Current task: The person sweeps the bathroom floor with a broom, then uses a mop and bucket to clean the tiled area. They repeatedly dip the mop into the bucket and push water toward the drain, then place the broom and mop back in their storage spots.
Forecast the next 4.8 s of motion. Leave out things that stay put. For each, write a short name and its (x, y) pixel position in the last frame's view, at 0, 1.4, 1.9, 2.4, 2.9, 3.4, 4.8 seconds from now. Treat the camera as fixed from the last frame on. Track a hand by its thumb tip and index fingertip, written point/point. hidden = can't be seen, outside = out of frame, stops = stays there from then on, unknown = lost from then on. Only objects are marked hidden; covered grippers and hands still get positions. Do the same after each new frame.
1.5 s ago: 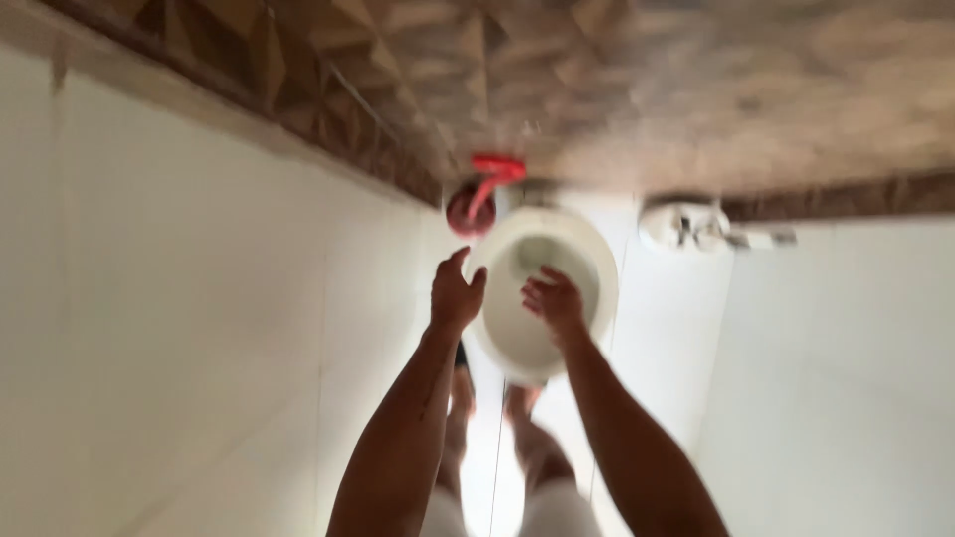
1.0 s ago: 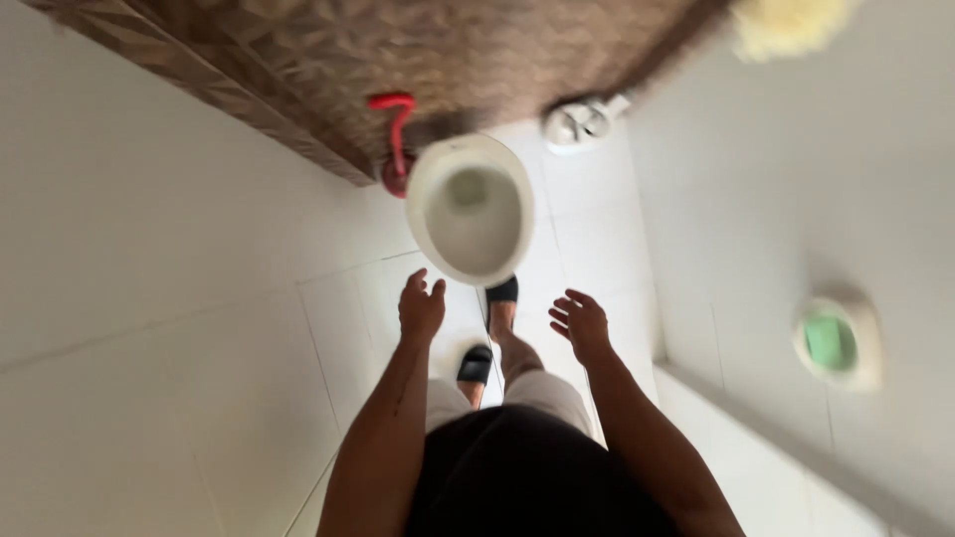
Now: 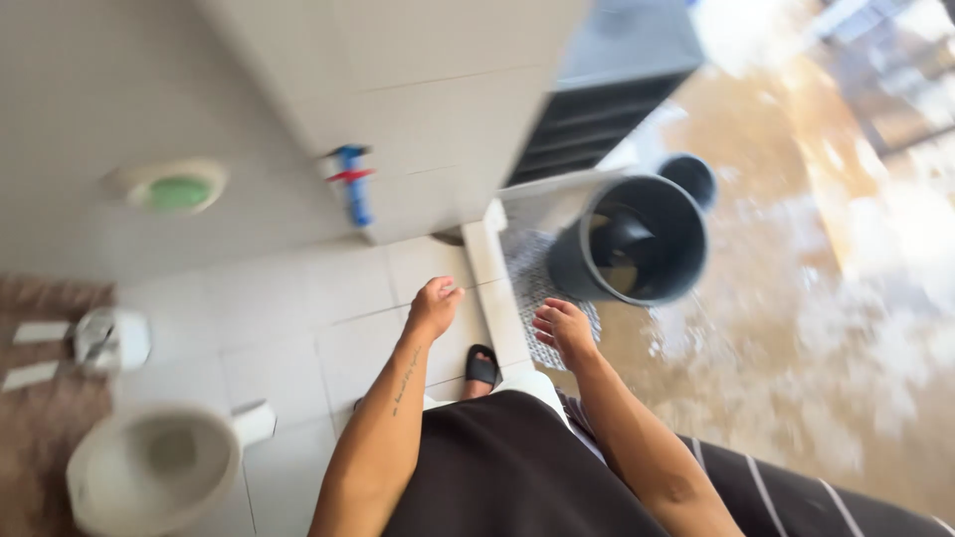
large black plastic bucket: (633, 243) (633, 243) (633, 243) (633, 243) (633, 225) (638, 220) (530, 226)
left hand: (459, 292)/(447, 282) (656, 162)/(643, 162) (661, 165)/(649, 167) (637, 188)/(628, 193) (627, 201)/(611, 208) (608, 200)/(590, 204) (542, 295)/(544, 302)
right hand: (542, 309)/(543, 301) (737, 206)/(732, 208) (737, 187)/(730, 187) (735, 171)/(732, 171) (730, 173)/(729, 174) (704, 159)/(705, 161) (513, 140)/(506, 139)

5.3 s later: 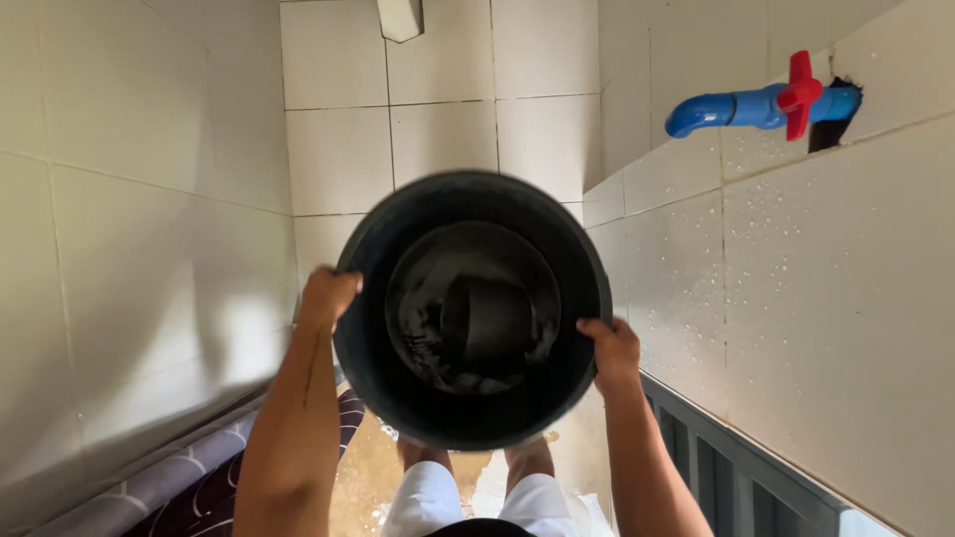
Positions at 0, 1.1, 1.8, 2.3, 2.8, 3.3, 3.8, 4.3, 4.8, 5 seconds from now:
large black plastic bucket: (472, 310) (510, 194) (536, 202) stops
left hand: (358, 284)/(347, 288) (413, 166)/(394, 176) (416, 230)/(385, 235) (379, 338)/(368, 330) (272, 303)/(264, 278) (114, 301)/(115, 252) (47, 301)/(50, 234) outside/(17, 213) outside outside
right hand: (584, 324)/(590, 316) (595, 278)/(611, 267) (613, 284)/(611, 278) (573, 300)/(582, 292) (482, 240)/(500, 213) (343, 186)/(402, 124) (271, 182)/(346, 105) (234, 154)/(327, 79) (214, 145)/(309, 75) (211, 140)/(304, 69)

